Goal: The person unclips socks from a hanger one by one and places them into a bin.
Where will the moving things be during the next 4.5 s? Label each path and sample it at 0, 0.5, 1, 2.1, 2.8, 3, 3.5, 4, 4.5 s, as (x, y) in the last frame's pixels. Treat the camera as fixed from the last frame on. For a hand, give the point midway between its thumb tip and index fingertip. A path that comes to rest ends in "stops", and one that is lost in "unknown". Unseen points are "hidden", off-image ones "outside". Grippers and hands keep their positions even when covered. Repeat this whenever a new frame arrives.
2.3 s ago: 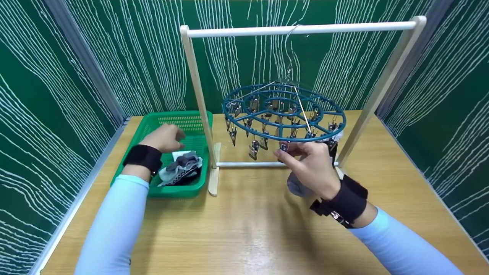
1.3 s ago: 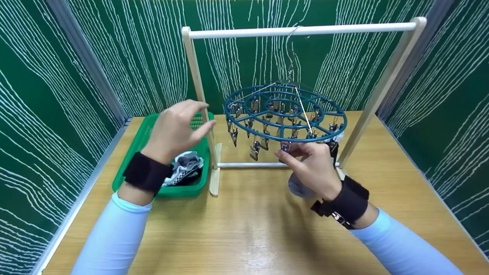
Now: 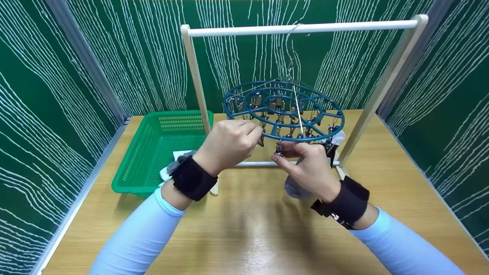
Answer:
left hand: (264, 129) (259, 123) (251, 120) (263, 130) stops
right hand: (285, 149) (311, 144) (341, 126) (339, 128) (323, 139) (307, 150) (287, 149) (281, 146) (281, 148)

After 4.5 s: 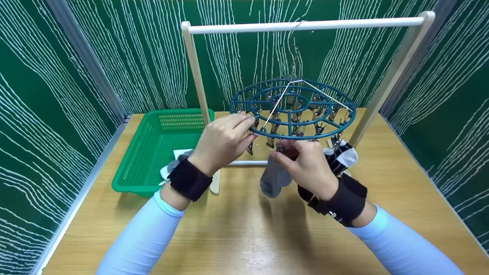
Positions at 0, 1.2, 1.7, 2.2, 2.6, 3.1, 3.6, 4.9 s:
gray sock: (274, 176) (272, 175) (273, 175) (255, 175) (231, 165) (192, 150) (178, 146) (190, 159)
left hand: (265, 126) (281, 170) (279, 167) (263, 162) (238, 152) (200, 136) (185, 130) (191, 157)

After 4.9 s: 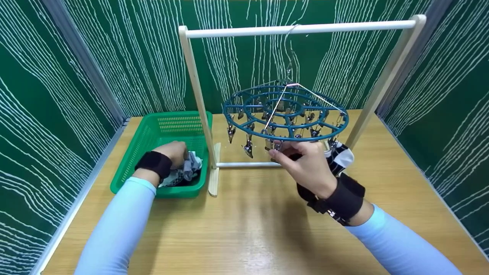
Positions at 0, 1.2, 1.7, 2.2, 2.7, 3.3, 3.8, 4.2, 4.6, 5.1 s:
left hand: (189, 160) (221, 104) (259, 125) (266, 129) (259, 128) (252, 125) (247, 122) (244, 119) (257, 121) (269, 128)
right hand: (281, 149) (281, 150) (280, 149) (279, 150) (280, 153) (317, 136) (323, 132) stops

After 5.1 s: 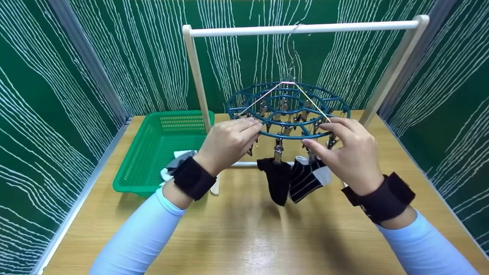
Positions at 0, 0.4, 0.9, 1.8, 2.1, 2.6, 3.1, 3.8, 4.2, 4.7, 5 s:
black sock: (277, 180) (277, 180) (277, 180) (277, 180) (277, 180) (277, 180) (276, 181) (266, 182) (237, 170) (200, 149) (180, 138)
left hand: (271, 128) (270, 127) (271, 126) (265, 130) (264, 145) (270, 161) (279, 169) (271, 171) (242, 158) (200, 135) (182, 124)
right hand: (323, 134) (319, 137) (292, 151) (283, 152) stops

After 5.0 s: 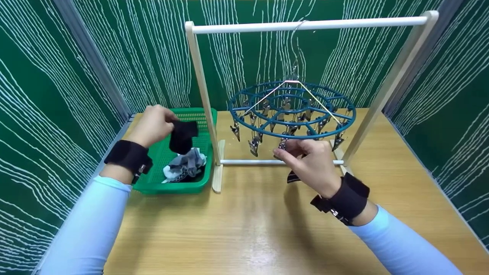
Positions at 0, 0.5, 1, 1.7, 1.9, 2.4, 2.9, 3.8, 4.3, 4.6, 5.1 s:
black sock: (183, 136) (180, 140) (190, 149) (182, 151) stops
left hand: (185, 122) (186, 126) (192, 146) (197, 130) (201, 110) (216, 104) (260, 123) (270, 124) (261, 121) (257, 120) (254, 119)
right hand: (288, 149) (288, 149) (287, 150) (289, 148) (289, 149) (289, 149) (289, 149) (292, 149) (322, 132) (327, 131) (326, 133)

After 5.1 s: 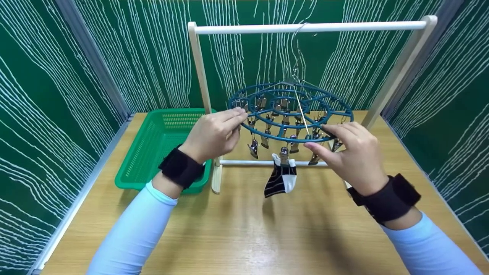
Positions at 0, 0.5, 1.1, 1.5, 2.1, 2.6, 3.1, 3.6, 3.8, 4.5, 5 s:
black and white striped sock: (281, 178) (281, 178) (281, 178) (281, 178) (281, 178) (281, 178) (281, 178) (281, 170) (278, 168) (267, 174) (234, 158)
left hand: (254, 120) (272, 131) (273, 131) (271, 131) (269, 130) (278, 168) (289, 177) (284, 171) (279, 169) (263, 166) (231, 153)
right hand: (325, 135) (323, 136) (314, 152) (295, 155) (285, 149) (287, 149) (287, 148) (290, 149) (290, 148) (295, 144) (295, 148)

